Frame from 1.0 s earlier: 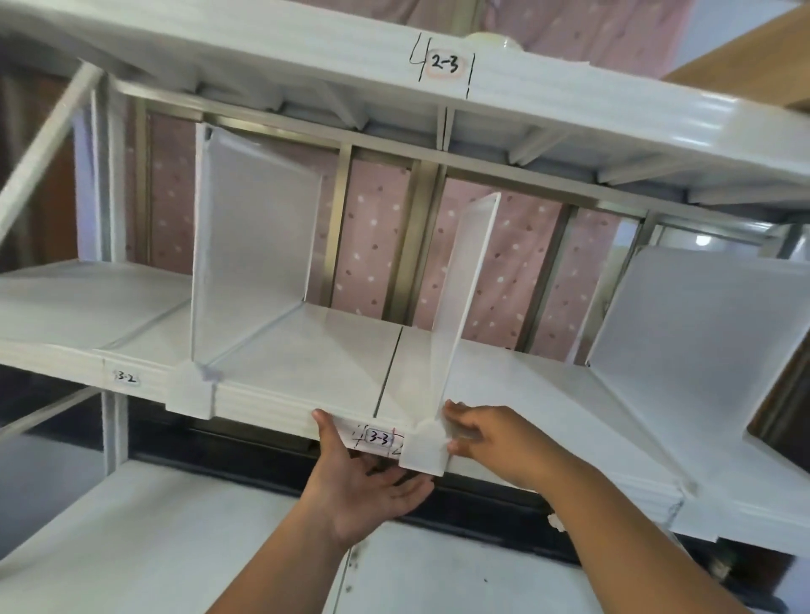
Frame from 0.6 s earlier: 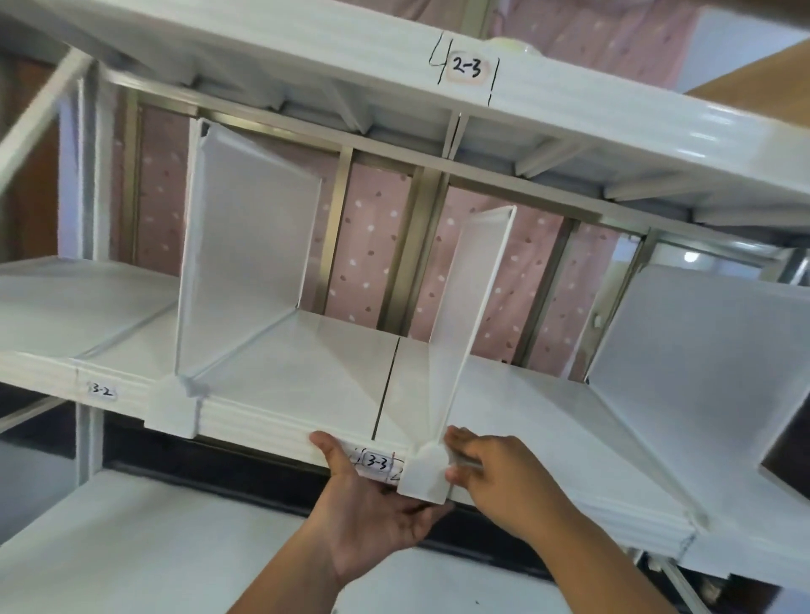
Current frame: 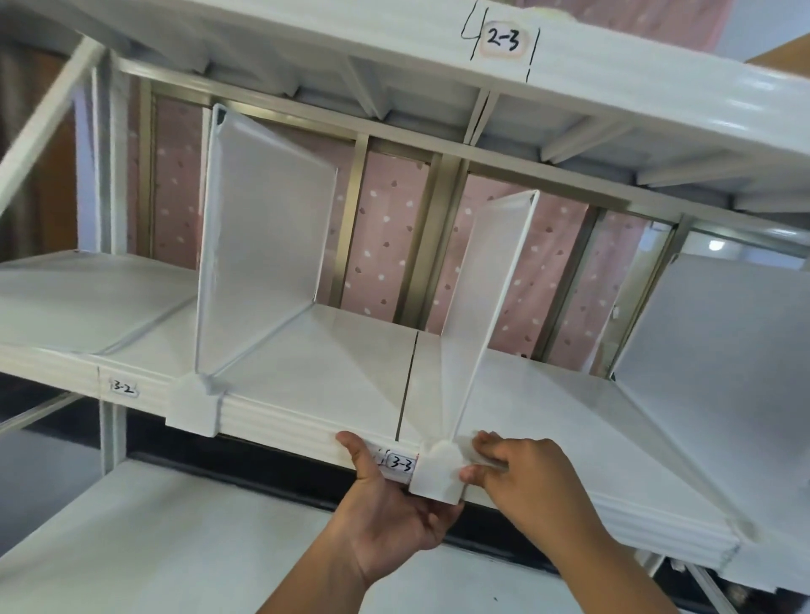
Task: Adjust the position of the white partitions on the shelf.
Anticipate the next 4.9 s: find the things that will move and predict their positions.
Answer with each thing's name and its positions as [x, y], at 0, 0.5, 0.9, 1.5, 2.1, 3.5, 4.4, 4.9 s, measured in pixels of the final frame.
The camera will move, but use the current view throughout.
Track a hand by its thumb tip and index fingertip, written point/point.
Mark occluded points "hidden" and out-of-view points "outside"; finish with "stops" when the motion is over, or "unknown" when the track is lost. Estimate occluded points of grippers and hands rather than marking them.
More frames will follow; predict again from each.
white translucent shelf partition: [481, 310] [460, 307] [453, 308] [441, 307] [436, 320] stops
white translucent shelf partition: [266, 241] [266, 241] [266, 241] [266, 241] [266, 241] [255, 246] [227, 223] [217, 220]
left hand: [351, 422]/[446, 461] [363, 424]/[426, 456] [364, 422]/[423, 458] [369, 425]/[426, 449] [215, 404]/[288, 439] [40, 345]/[223, 385] [74, 351]/[198, 405] [75, 350]/[192, 395]
right hand: [460, 468]/[473, 433] [434, 457]/[480, 452] [424, 454]/[473, 450] [399, 452]/[479, 473] [384, 436]/[411, 431] [200, 403]/[259, 397] [154, 386]/[217, 391] [161, 406]/[186, 389]

